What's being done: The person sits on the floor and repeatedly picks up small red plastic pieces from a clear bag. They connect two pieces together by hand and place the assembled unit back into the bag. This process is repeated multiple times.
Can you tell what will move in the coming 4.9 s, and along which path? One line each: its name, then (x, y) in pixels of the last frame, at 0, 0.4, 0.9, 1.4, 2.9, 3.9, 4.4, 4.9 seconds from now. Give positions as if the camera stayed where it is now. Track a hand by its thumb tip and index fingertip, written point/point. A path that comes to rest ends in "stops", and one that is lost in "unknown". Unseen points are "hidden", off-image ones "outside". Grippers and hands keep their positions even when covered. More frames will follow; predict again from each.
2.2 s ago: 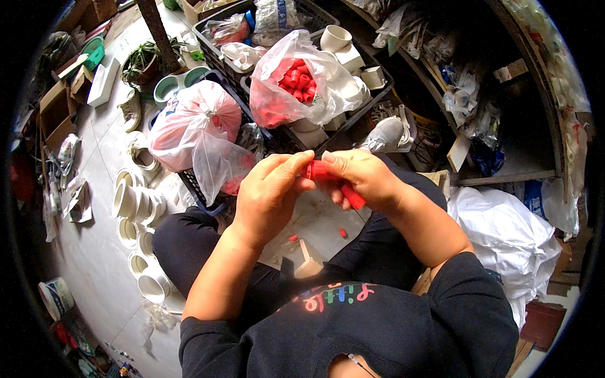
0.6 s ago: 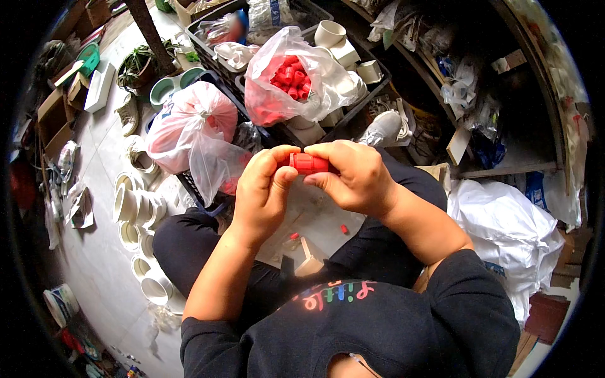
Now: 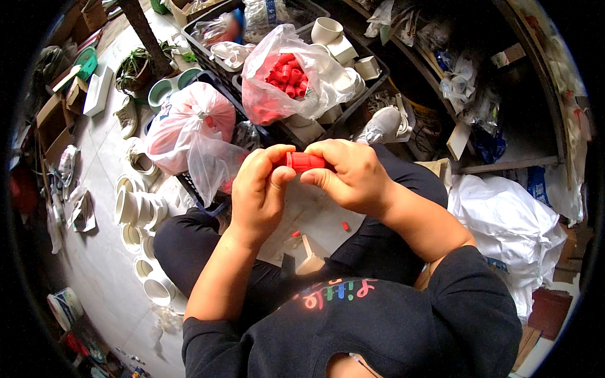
red plastic pipe fitting: (305, 163) (317, 180) (302, 168) (305, 163) (312, 74) hidden hidden hidden
red plastic pipe fitting: hidden (348, 200) (344, 197) hidden (345, 124) (318, 148) (314, 151) (317, 147)
handful of small red plastic pieces: hidden hidden hidden hidden (266, 175) (269, 172) (280, 170) (293, 157)
left hand: (294, 168)/(290, 152) (308, 185)/(303, 157) (304, 177)/(297, 152) (290, 165)/(293, 155) (259, 146)/(277, 139) (262, 144)/(271, 140) (268, 144)/(286, 141) (288, 152)/(297, 138)
right hand: (304, 178)/(312, 159) (313, 154)/(306, 186) (309, 167)/(308, 172) (306, 178)/(310, 156) (329, 78)/(319, 97) (308, 165)/(302, 144) (303, 162)/(300, 139) (302, 161)/(296, 140)

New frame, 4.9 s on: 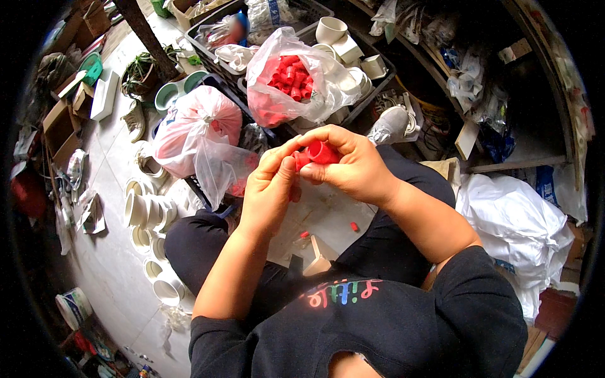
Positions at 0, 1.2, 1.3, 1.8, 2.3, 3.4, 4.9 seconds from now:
red plastic pipe fitting: (320, 153) (320, 158) (319, 159) (320, 154) (321, 156) (318, 165) (328, 166)
handful of small red plastic pieces: (297, 163) (282, 171) (282, 171) (281, 170) (284, 172) hidden hidden
left hand: (292, 158)/(301, 143) (304, 169)/(304, 150) (304, 169)/(303, 149) (305, 170)/(300, 145) (307, 171)/(303, 147) (312, 174)/(309, 150) (317, 180)/(313, 152)
right hand: (305, 168)/(299, 147) (327, 171)/(324, 146) (327, 172)/(324, 148) (318, 168)/(319, 142) (320, 173)/(320, 139) (319, 173)/(319, 137) (325, 155)/(317, 145)

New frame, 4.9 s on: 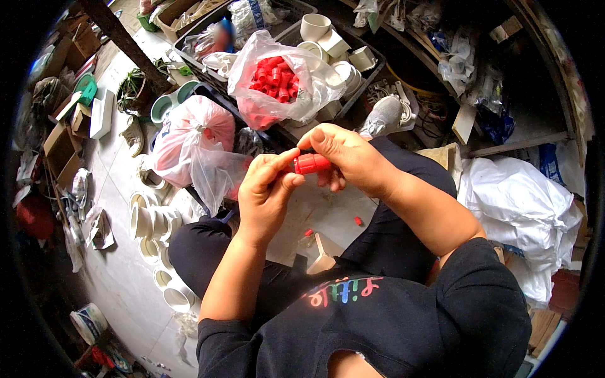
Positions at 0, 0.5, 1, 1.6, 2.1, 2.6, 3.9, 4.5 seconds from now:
red plastic pipe fitting: (313, 163) (305, 165) (310, 161) (318, 142) (276, 82) hidden hidden hidden
open clear plastic bag of red fittings: (277, 81) (277, 81) (277, 81) (277, 81) (272, 83) (276, 79) (271, 68) (266, 69)
left hand: (304, 178)/(297, 151) (303, 178)/(297, 152) (302, 176)/(296, 150) (315, 161)/(314, 125) (267, 139)/(273, 117) (271, 137)/(275, 125) (265, 125)/(264, 116) (264, 123)/(264, 113)
right hand: (308, 153)/(301, 143) (307, 155)/(298, 139) (305, 153)/(300, 138) (319, 132)/(309, 149) (274, 85)/(267, 84) (290, 87)/(280, 92) (276, 83)/(261, 85) (268, 77)/(262, 75)

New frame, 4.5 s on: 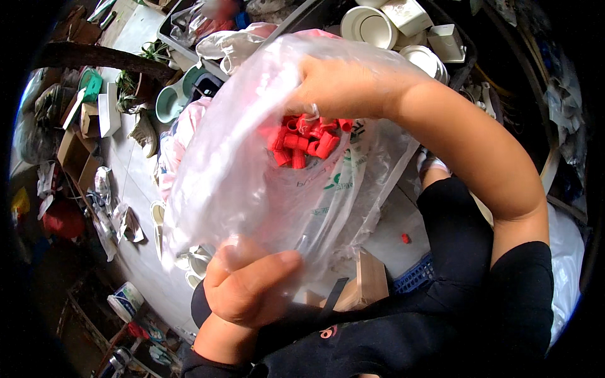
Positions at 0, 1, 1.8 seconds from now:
open clear plastic bag of red fittings: (279, 161) (292, 156) (296, 153)
left hand: (290, 257)/(288, 257) (307, 254)/(303, 255) (312, 261)/(307, 267)
right hand: (296, 106)/(285, 93) (285, 149)/(283, 142) (291, 151)/(264, 137)

